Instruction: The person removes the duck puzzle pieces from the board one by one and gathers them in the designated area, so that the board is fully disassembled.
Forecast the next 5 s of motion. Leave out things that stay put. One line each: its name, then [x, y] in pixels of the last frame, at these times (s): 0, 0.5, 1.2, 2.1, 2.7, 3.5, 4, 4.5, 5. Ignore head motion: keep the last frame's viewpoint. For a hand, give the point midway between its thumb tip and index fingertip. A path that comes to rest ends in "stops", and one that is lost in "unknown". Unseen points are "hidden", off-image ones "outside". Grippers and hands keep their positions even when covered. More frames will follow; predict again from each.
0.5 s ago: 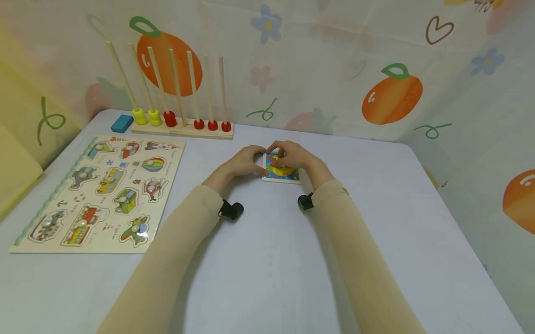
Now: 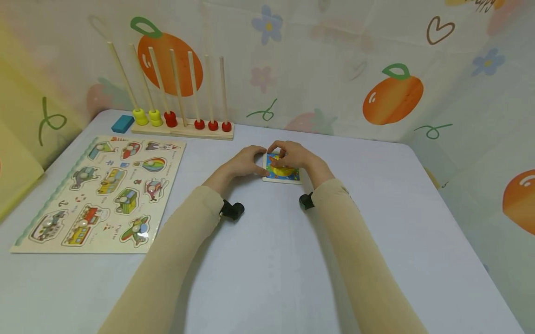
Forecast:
blue puzzle piece with orange duck beak: [272, 158] [272, 158] [274, 157] [274, 153] [275, 153] [305, 142] [323, 146] [322, 151] [323, 152]
right hand: [265, 158] [265, 158] [266, 158] [269, 153] [270, 153] [300, 139] [317, 145] [320, 149] [320, 152]

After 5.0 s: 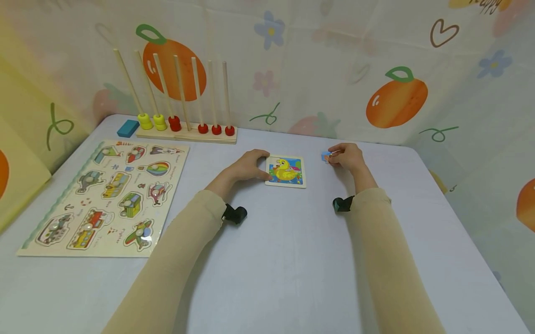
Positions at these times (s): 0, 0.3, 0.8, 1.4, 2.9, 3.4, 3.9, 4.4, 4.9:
right hand: [323, 156] [323, 157] [323, 157] [315, 146] [278, 161] stops

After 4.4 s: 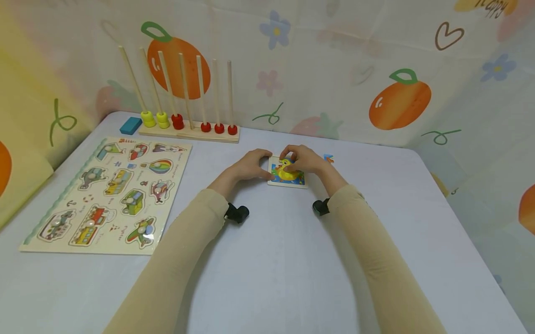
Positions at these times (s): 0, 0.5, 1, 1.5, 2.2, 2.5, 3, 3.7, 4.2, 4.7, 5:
puzzle piece with yellow duck head: [286, 162] [287, 162] [286, 161] [287, 161] [289, 153] [300, 147] [323, 142] [341, 152] [342, 158] stops
right hand: [278, 164] [278, 164] [282, 158] [283, 158] [288, 150] [297, 145] [318, 141] [340, 150] [342, 157] stops

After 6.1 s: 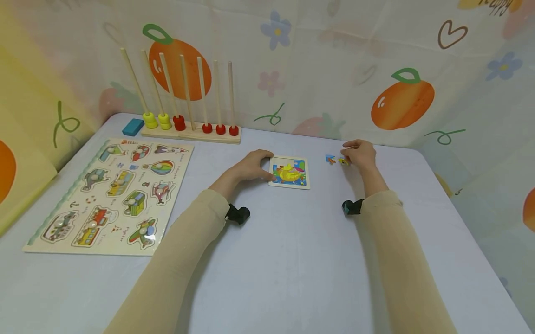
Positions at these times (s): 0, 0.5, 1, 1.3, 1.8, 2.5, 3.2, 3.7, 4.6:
right hand: [337, 149] [318, 149] [300, 155] [296, 160] [292, 164] stops

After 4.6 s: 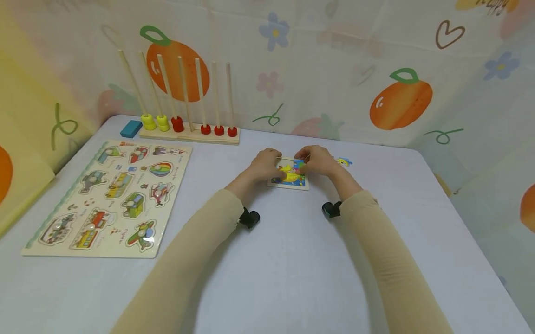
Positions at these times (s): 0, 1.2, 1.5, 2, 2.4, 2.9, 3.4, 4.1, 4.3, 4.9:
left hand: [278, 165] [289, 165] stops

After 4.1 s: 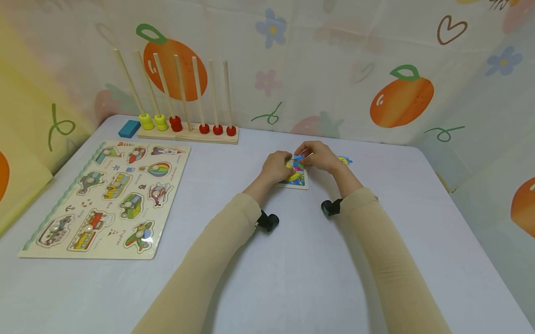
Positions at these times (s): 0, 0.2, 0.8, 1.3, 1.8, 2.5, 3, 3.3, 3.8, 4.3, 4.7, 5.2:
blue corner puzzle piece with pink and green patch: [298, 161] [297, 162] [297, 162] [298, 162] [304, 153] [338, 146] [358, 154] [361, 160] [361, 163] [361, 163] [360, 164] hidden
left hand: [288, 163] [288, 163] [288, 163] [288, 163] [288, 163] [288, 162] [283, 158] [277, 156] [267, 156] [266, 160] [268, 164] [270, 167]
right hand: [293, 159] [293, 159] [293, 159] [294, 158] [299, 150] [332, 142] [353, 150] [357, 156] [357, 161] [356, 161] [358, 158] [336, 148]

